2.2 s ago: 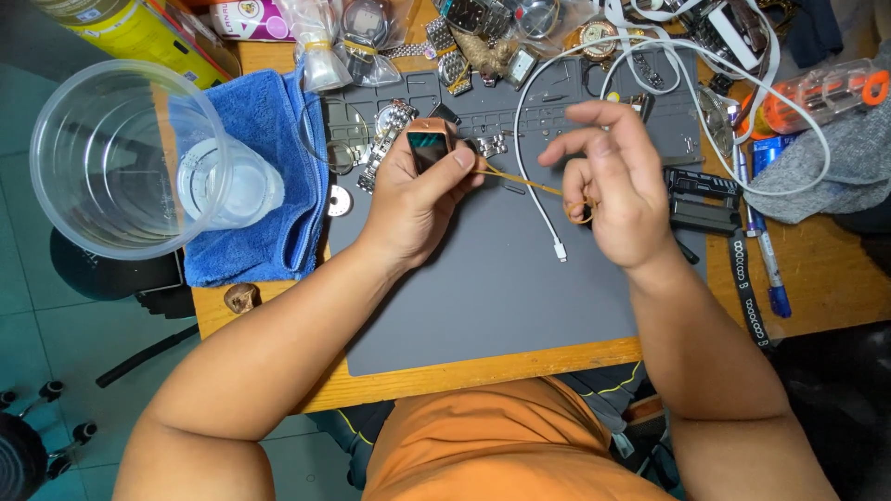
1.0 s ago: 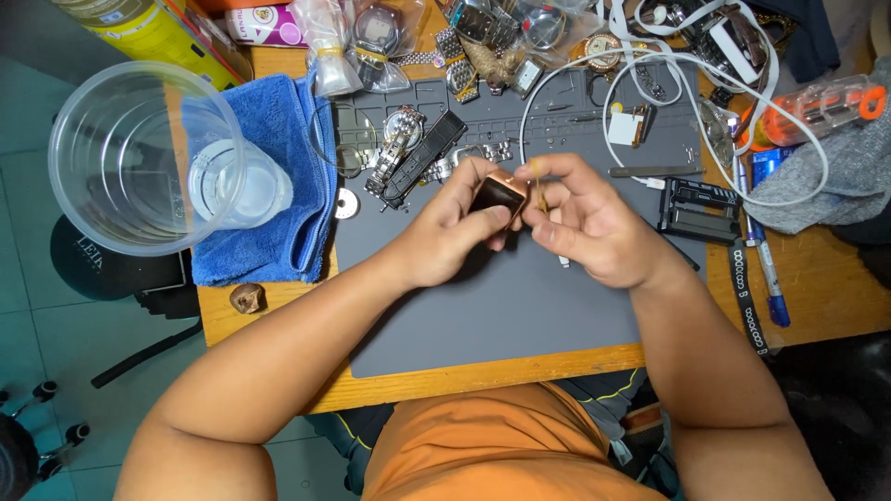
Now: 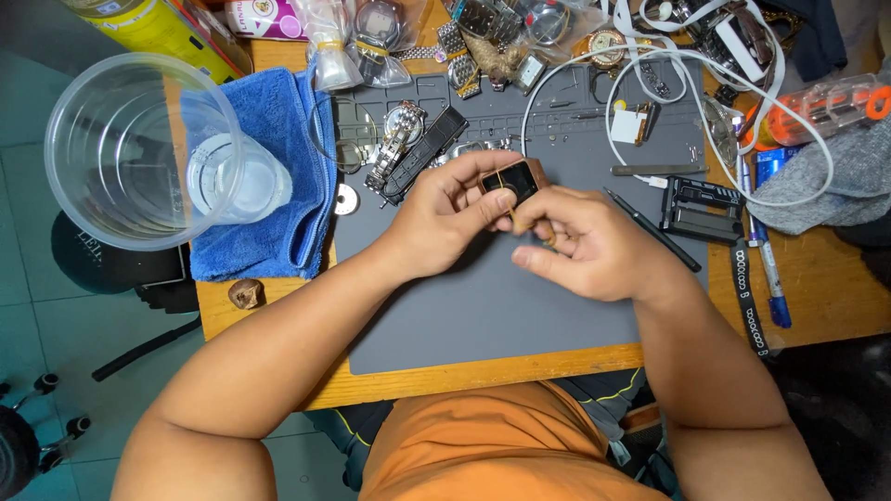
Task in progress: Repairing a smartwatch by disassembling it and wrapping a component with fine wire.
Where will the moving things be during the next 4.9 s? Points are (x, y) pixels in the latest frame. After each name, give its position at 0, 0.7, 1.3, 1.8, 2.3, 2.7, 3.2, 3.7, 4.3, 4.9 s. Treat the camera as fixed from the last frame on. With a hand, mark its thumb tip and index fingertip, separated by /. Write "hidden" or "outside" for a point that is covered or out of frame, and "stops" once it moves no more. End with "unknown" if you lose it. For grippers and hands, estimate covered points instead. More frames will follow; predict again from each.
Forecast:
rose-gold smartwatch body: (511, 185) (465, 122) (504, 177) (499, 167) (514, 179) (512, 177) (516, 182) (515, 183) (544, 229) (548, 230)
yellow rubber band string: (512, 209) (522, 203) (501, 193) (505, 189) (500, 185) (502, 189) (510, 192) (526, 177) (560, 170) (551, 189)
left hand: (510, 198)/(517, 159) (453, 129)/(464, 108) (491, 182)/(505, 148) (486, 171)/(496, 138) (501, 187)/(510, 153) (499, 183)/(505, 156) (506, 193)/(509, 164) (505, 189)/(515, 164) (531, 233)/(538, 167) (533, 238)/(521, 150)
right hand: (516, 255)/(509, 228) (526, 257)/(557, 271) (529, 219)/(515, 213) (554, 198)/(518, 195) (527, 232)/(510, 215) (532, 215)/(511, 208) (543, 204)/(522, 209) (559, 193)/(543, 184) (578, 170)/(569, 159) (606, 165)/(580, 175)

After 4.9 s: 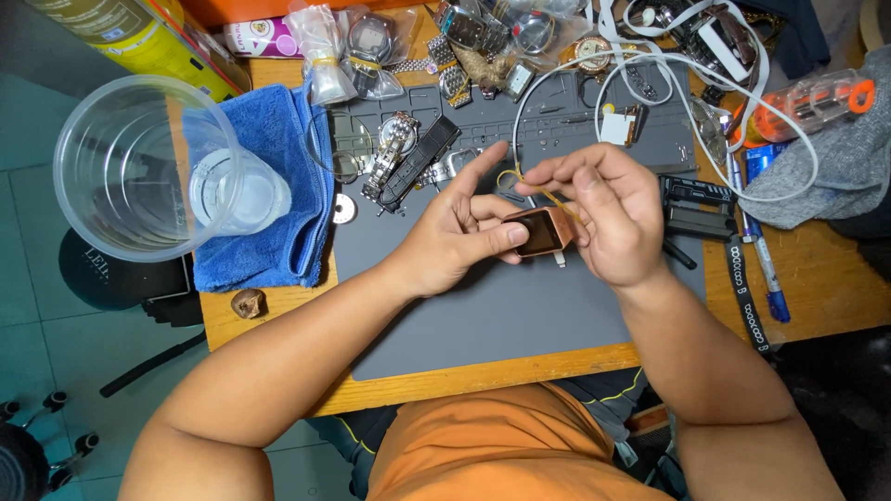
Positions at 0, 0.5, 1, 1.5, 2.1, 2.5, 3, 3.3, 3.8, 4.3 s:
rose-gold smartwatch body: (536, 231) (534, 223) (525, 222) (523, 226) (496, 185) (488, 177) (487, 172) (489, 172) (487, 168) (475, 160)
yellow rubber band string: (536, 191) (480, 168) (475, 164) (494, 179) (457, 156) (503, 206) (504, 205) (507, 204) (504, 207) (492, 219)
left hand: (521, 239)/(507, 155) (528, 221)/(530, 194) (526, 220)/(534, 211) (517, 222)/(527, 224) (488, 183)/(493, 175) (477, 174)/(485, 167) (478, 171)/(481, 155) (477, 169)/(477, 151) (477, 166)/(478, 153) (462, 162)/(466, 147)
right hand: (587, 166)/(564, 176) (602, 226)/(547, 158) (593, 232)/(546, 147) (584, 241)/(549, 133) (519, 205)/(522, 148) (515, 210)/(513, 219) (519, 219)/(525, 229) (524, 220)/(531, 232) (524, 231)/(532, 243) (518, 284)/(530, 294)

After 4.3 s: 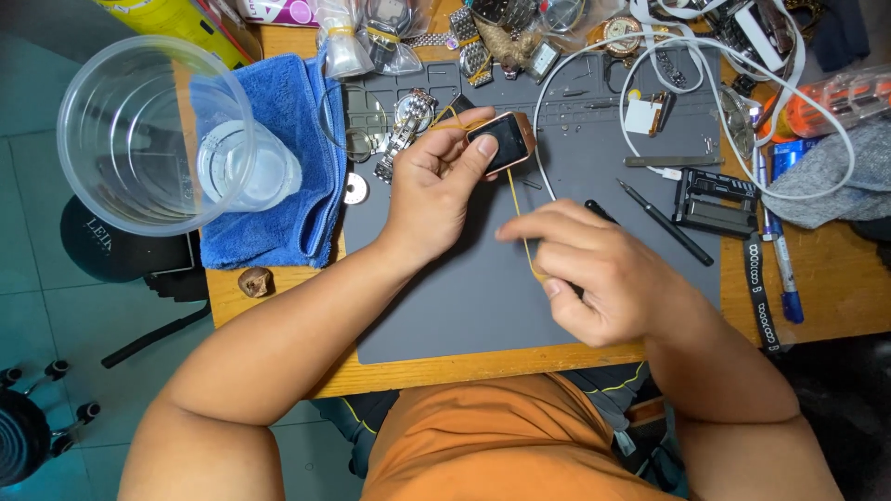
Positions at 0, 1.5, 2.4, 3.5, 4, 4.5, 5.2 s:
rose-gold smartwatch body: (500, 143) (565, 256) (519, 172) (530, 188) (529, 203) (527, 244) (521, 240)
yellow rubber band string: (517, 206) (576, 219) (510, 179) (524, 213) (520, 214) (527, 239) (526, 235)
left hand: (487, 144)/(490, 129) (551, 257)/(567, 228) (497, 170)/(510, 136) (518, 182)/(523, 160) (517, 187)/(525, 178) (515, 222)/(513, 229) (517, 224)/(512, 228)
right hand: (544, 275)/(554, 285) (647, 106)/(650, 130) (588, 191)/(581, 208) (535, 270)/(527, 295) (530, 261)/(527, 285) (516, 289)/(521, 296) (498, 303)/(508, 297)

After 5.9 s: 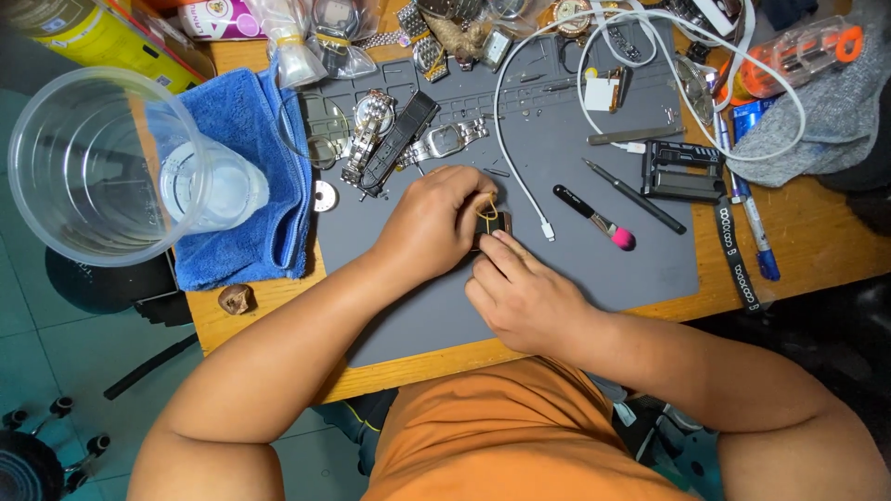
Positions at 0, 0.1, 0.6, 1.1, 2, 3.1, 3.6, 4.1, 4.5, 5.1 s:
rose-gold smartwatch body: (491, 227) (491, 225) (488, 227) (490, 228) (496, 230) (507, 239) (526, 260) (528, 270) (532, 266) (501, 207)
yellow rubber band string: (490, 214) (487, 209) (483, 205) (483, 221) (501, 226) (510, 239) (540, 234) (537, 250) (532, 243) (492, 180)
left hand: (488, 195)/(487, 200) (486, 189)/(488, 192) (478, 182)/(489, 185) (475, 211)/(477, 216) (484, 220)/(482, 225) (503, 217)/(500, 222) (528, 242)/(527, 248) (528, 255)/(528, 255) (528, 253)/(528, 249) (492, 189)/(488, 180)
right hand: (483, 294)/(483, 278) (483, 293)/(482, 279) (488, 290)/(482, 277) (488, 292)/(487, 282) (487, 295)/(488, 281) (534, 262)/(535, 266) (563, 188)/(556, 203) (532, 176)/(525, 202) (525, 174)/(523, 197) (522, 221)/(525, 232)

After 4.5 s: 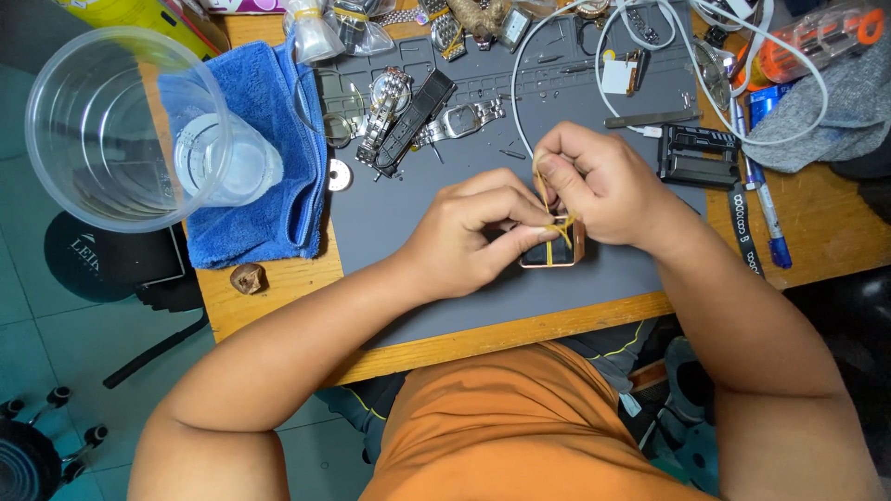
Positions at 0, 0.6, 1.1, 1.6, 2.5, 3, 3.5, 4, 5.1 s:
rose-gold smartwatch body: (551, 245) (519, 187) (514, 182) (517, 170) (520, 136) (511, 141) (508, 144) (489, 121) (480, 119)
yellow rubber band string: (551, 223) (512, 159) (507, 160) (521, 173) (521, 143) (493, 157) (484, 146) (485, 133) (484, 146)
left hand: (550, 230)/(550, 226) (512, 167)/(508, 159) (503, 157)/(500, 156) (504, 173)/(509, 166) (506, 142)/(507, 127) (508, 147)/(492, 99) (500, 154)/(494, 122) (480, 122)/(470, 94) (466, 114)/(461, 92)
right hand: (544, 154)/(541, 178) (539, 202)/(542, 214) (524, 200)/(516, 225) (507, 190)/(507, 220) (511, 156)/(513, 179) (509, 156)/(505, 174) (508, 156)/(505, 179) (507, 166)/(505, 182) (486, 241)/(486, 228)

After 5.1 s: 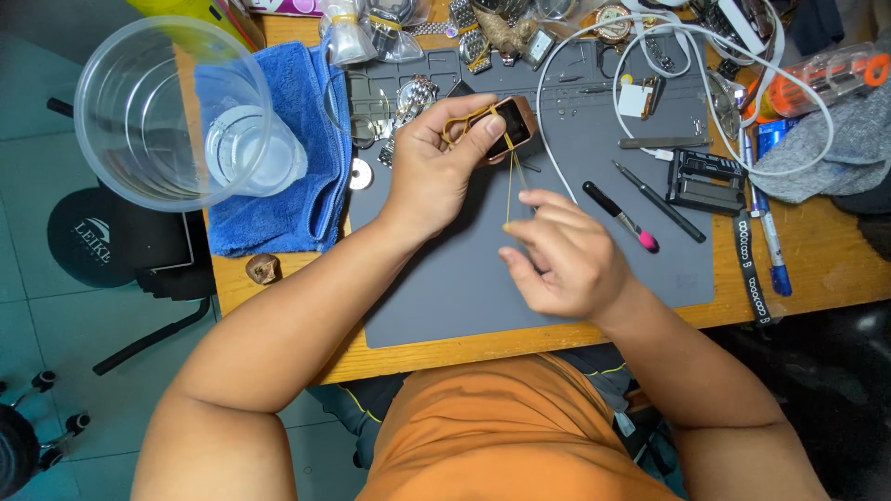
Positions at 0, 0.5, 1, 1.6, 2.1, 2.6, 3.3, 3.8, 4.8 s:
rose-gold smartwatch body: (505, 128) (510, 140) (539, 191) (559, 245) (562, 243) (551, 210) (514, 142) (513, 145) (520, 162)
yellow rubber band string: (510, 153) (518, 174) (533, 202) (568, 224) (566, 225) (546, 201) (512, 146) (512, 148) (520, 162)
left hand: (493, 122)/(489, 101) (507, 133)/(502, 108) (541, 187)/(548, 171) (555, 241)/(568, 225) (556, 242)/(557, 221) (535, 204)/(537, 179) (500, 133)/(496, 122) (502, 137)/(492, 117) (522, 157)/(519, 143)
right hand: (507, 244)/(507, 232) (515, 301)/(516, 260) (578, 285)/(600, 295) (605, 142)/(629, 146) (577, 132)/(583, 140) (554, 142)/(543, 157) (532, 210)/(533, 196) (516, 233)/(510, 214) (538, 253)/(509, 200)

